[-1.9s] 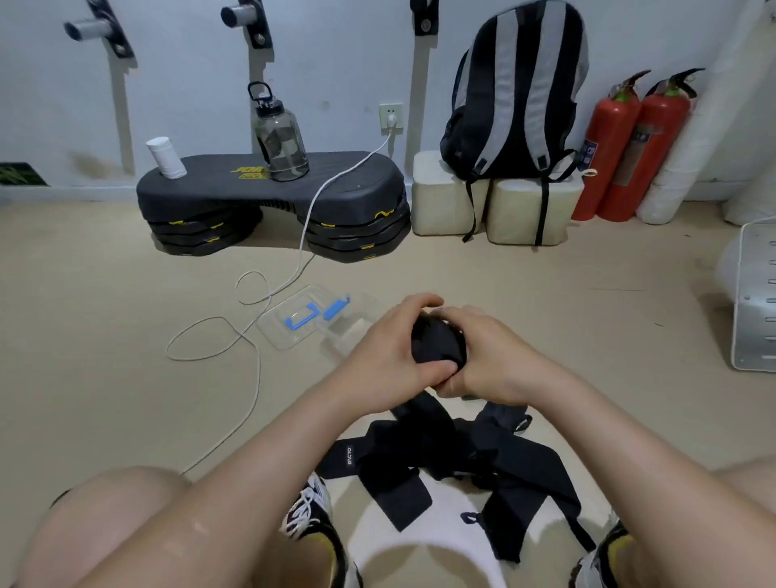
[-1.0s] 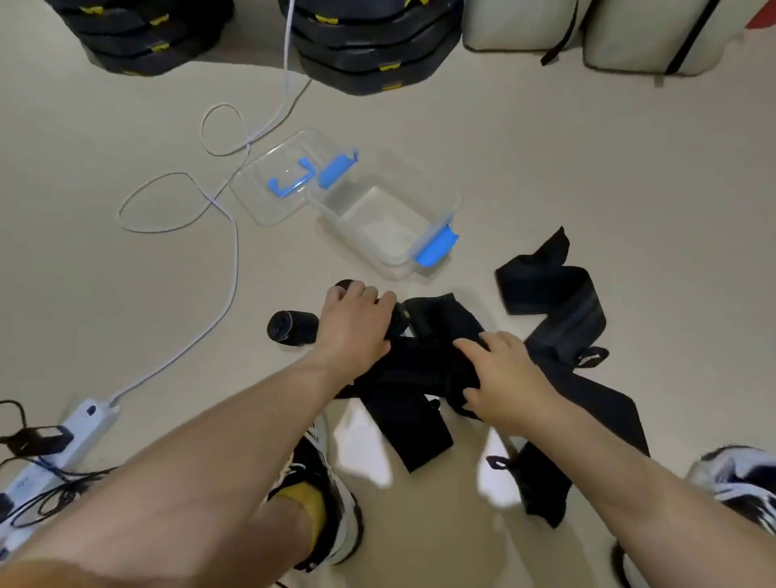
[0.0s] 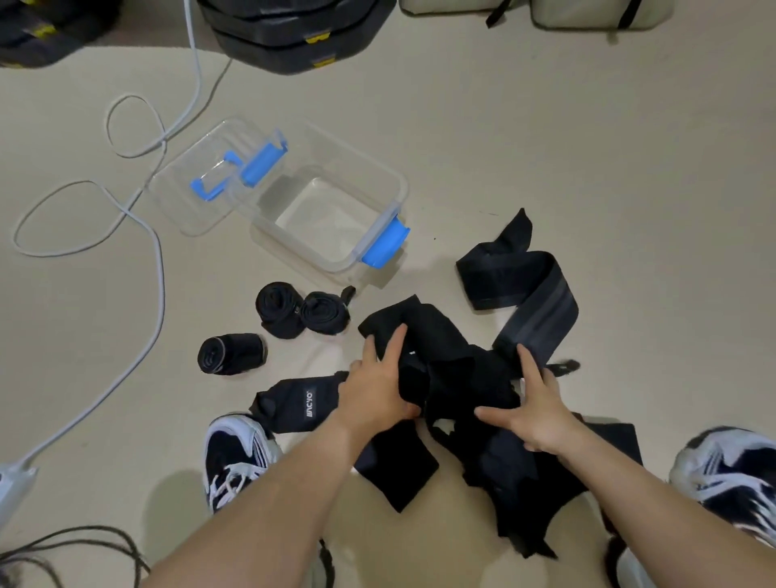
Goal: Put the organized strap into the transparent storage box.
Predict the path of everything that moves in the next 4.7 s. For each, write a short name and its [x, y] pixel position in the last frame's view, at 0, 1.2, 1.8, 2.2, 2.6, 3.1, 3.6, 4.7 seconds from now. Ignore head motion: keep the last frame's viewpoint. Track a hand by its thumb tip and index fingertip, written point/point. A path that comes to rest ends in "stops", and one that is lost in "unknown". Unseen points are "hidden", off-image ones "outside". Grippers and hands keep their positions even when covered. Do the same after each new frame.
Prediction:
black wrist strap with white logo: [321, 402] [380, 518] [370, 442] [398, 458] [394, 448] [388, 490] [577, 351] [608, 446]
long black strap: [503, 443] outside [655, 309] [644, 379] stops
black strap with thumb loop: [418, 333] [418, 333] [418, 333] [548, 566] [604, 537] [560, 552] outside outside
left hand: [419, 412]/[400, 324] [391, 368]/[403, 331] [430, 443]/[414, 413] [522, 503]/[536, 514] [489, 452]/[479, 403] [447, 436]/[434, 403] [541, 314]/[550, 322] [552, 426]/[546, 417]
right hand: [474, 415]/[516, 344] outside [763, 280]/[732, 274] [533, 452]/[513, 469] [580, 486]/[550, 429] [655, 534]/[659, 517] [543, 462]/[555, 376] outside

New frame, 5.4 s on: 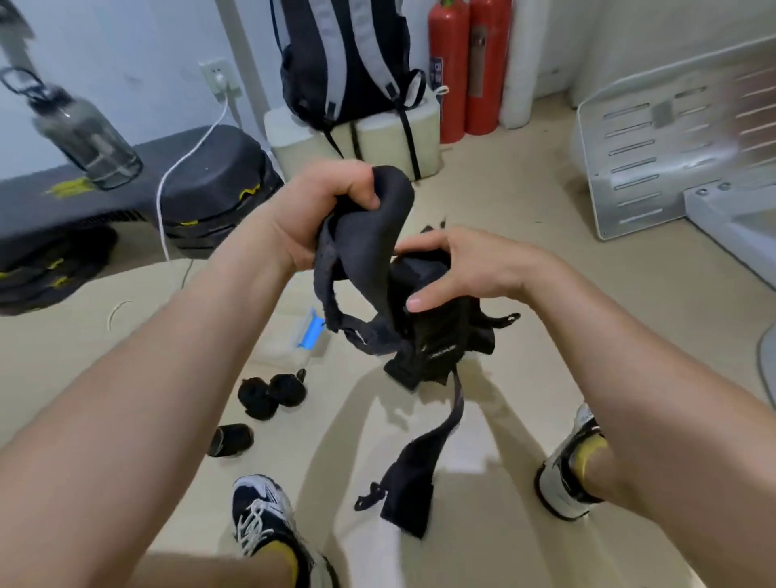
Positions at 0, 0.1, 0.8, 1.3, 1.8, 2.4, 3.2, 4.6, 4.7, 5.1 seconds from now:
black wrist strap with white logo: [370, 242] [354, 242] [311, 289] [372, 314] [344, 284] [390, 302] [407, 305] [319, 272] [304, 282] [310, 286]
black wrist strap with white logo: [430, 315] [428, 324] [399, 372] [424, 306] [427, 361] [416, 209] [409, 226] [413, 195] [363, 171] [335, 223]
left hand: [377, 204]/[365, 213] [360, 209]/[345, 206] [285, 235]/[284, 226] [364, 309]/[376, 318] [308, 243]/[327, 231] [382, 312]/[392, 281] [418, 281]/[414, 267] [322, 222]/[332, 214] [282, 205]/[299, 195] [256, 208]/[277, 193]
right hand: [402, 310]/[381, 263] [381, 324]/[358, 299] [330, 301]/[354, 323] [375, 226]/[379, 245] [380, 323]/[387, 320] [421, 185]/[418, 172] [422, 218]/[421, 209] [428, 87]/[376, 164] [423, 101]/[351, 179] [327, 221]/[303, 258]

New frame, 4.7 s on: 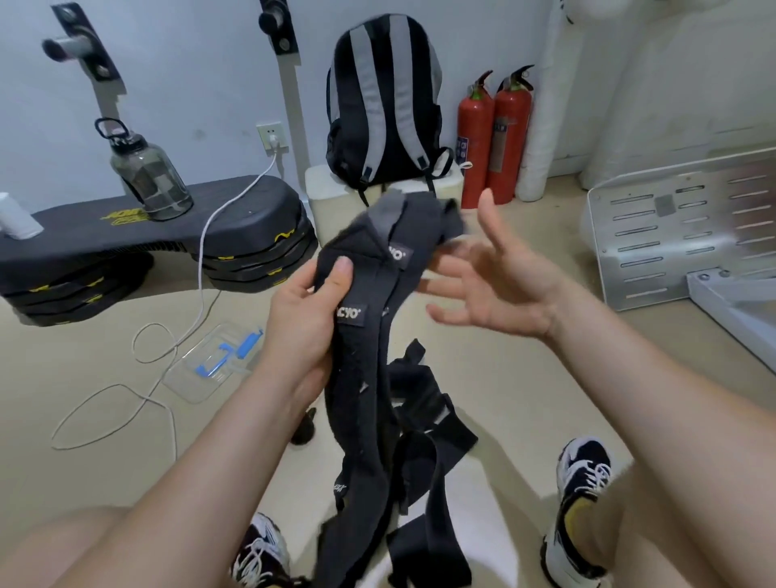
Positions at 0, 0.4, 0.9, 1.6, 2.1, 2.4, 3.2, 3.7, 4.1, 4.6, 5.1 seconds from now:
black wrist strap with white logo: [358, 327] [365, 331] [292, 310] [392, 353] [393, 356] [391, 348] [394, 354] [395, 365] [417, 370] [407, 354] [400, 328]
black wrist strap with white logo: [415, 242] [388, 281] [464, 294] [434, 334] [438, 348] [432, 334] [422, 323] [408, 275] [423, 255] hidden hidden
left hand: [347, 263]/[360, 256] [325, 263]/[343, 253] [271, 234]/[298, 229] [369, 319]/[388, 258] [381, 278]/[395, 272] [375, 275]/[390, 282] [388, 289]/[395, 312] [401, 290]/[382, 313] [445, 329]/[429, 333] [401, 305]/[399, 278] [360, 271]/[361, 262]
right hand: [471, 199]/[404, 248] [382, 280]/[358, 307] [495, 247]/[479, 253] [416, 293]/[408, 304] [425, 268]/[410, 276] [425, 264]/[409, 254] [419, 267]/[403, 250] [399, 288]/[392, 279] [437, 259]/[430, 254] [410, 262]/[406, 295] [401, 261]/[397, 299]

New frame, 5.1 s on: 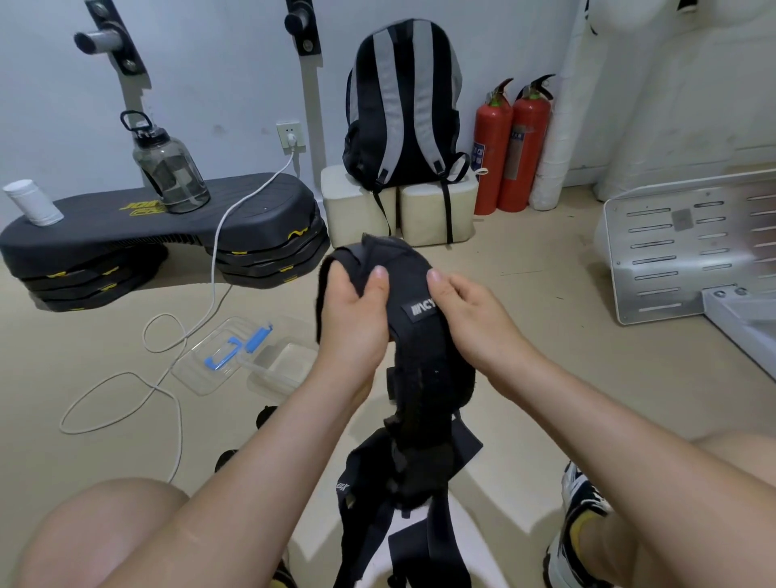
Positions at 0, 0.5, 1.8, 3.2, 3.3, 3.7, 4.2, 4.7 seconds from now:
black wrist strap with white logo: [418, 327] [397, 306] [408, 337] [407, 343] [402, 343] [405, 337] [466, 331] [455, 293]
left hand: [381, 270]/[382, 260] [386, 279]/[371, 262] [368, 270]/[379, 264] [395, 276]/[389, 273] [392, 273]/[386, 271] [391, 281]/[395, 271] [435, 384]/[431, 326] [413, 335]/[393, 293]
right hand: [423, 260]/[415, 300] [382, 328]/[378, 280] [410, 302]/[393, 310] [417, 317]/[394, 301] [417, 321]/[392, 302] [408, 303]/[384, 292] [508, 253]/[494, 231] [484, 254]/[467, 230]

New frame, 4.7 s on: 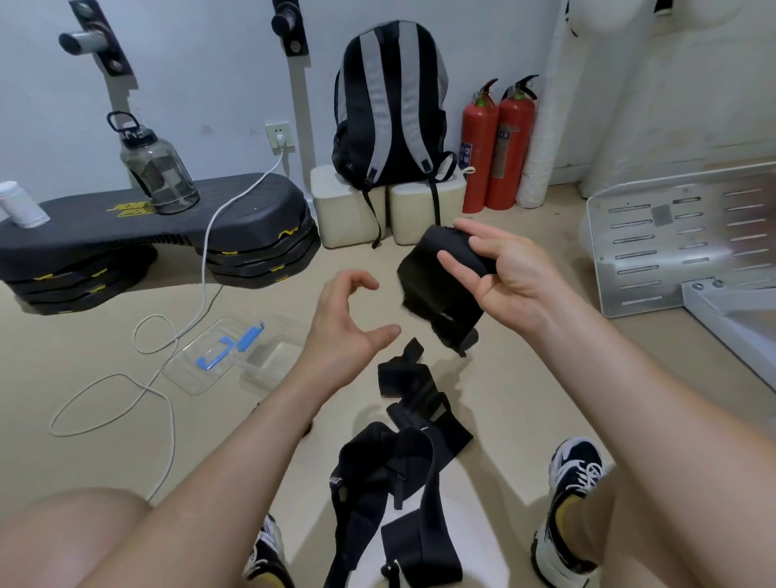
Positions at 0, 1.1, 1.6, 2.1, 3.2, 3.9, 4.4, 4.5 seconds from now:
black wrist strap with white logo: [439, 285] [446, 295] [436, 277] [422, 257] [409, 269] [410, 254] [414, 267] [414, 267]
left hand: [400, 326]/[379, 286] [417, 377]/[434, 340] [402, 339]/[388, 343] [403, 315]/[410, 305] [405, 319]/[412, 290] [392, 279]/[379, 278] [357, 273]/[347, 289] [328, 268]/[320, 282]
right hand: [465, 247]/[450, 225] [506, 242]/[490, 215] [503, 223]/[477, 199] [408, 274]/[469, 186] [413, 294]/[429, 226] [403, 287]/[456, 190] [406, 293]/[452, 204] [410, 292]/[454, 203]

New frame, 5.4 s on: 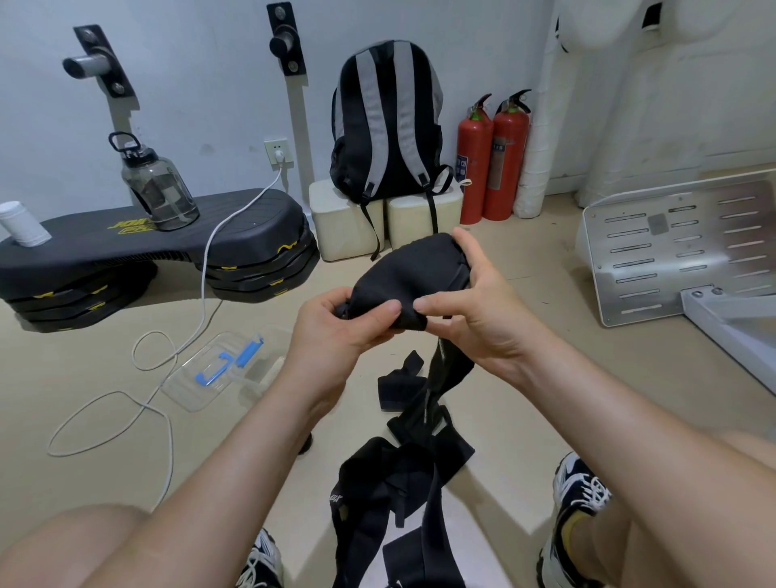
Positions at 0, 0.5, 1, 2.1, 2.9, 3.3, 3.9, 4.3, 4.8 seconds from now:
black wrist strap with white logo: [406, 279] [406, 290] [393, 305] [393, 298] [398, 303] [389, 300] [395, 308] [389, 311] [390, 314]
left hand: [399, 309]/[393, 304] [396, 319]/[391, 296] [396, 346]/[391, 311] [394, 313]/[356, 292] [409, 317]/[402, 309] [397, 308]/[374, 299] [393, 324]/[393, 306] [394, 308]/[379, 291] [406, 342]/[392, 303]
right hand: [410, 310]/[440, 223] [401, 322]/[428, 238] [409, 330]/[395, 268] [386, 334]/[422, 228] [409, 337]/[405, 258] [393, 338]/[398, 266] [415, 335]/[389, 282] [403, 286]/[380, 290] [401, 308]/[380, 284]

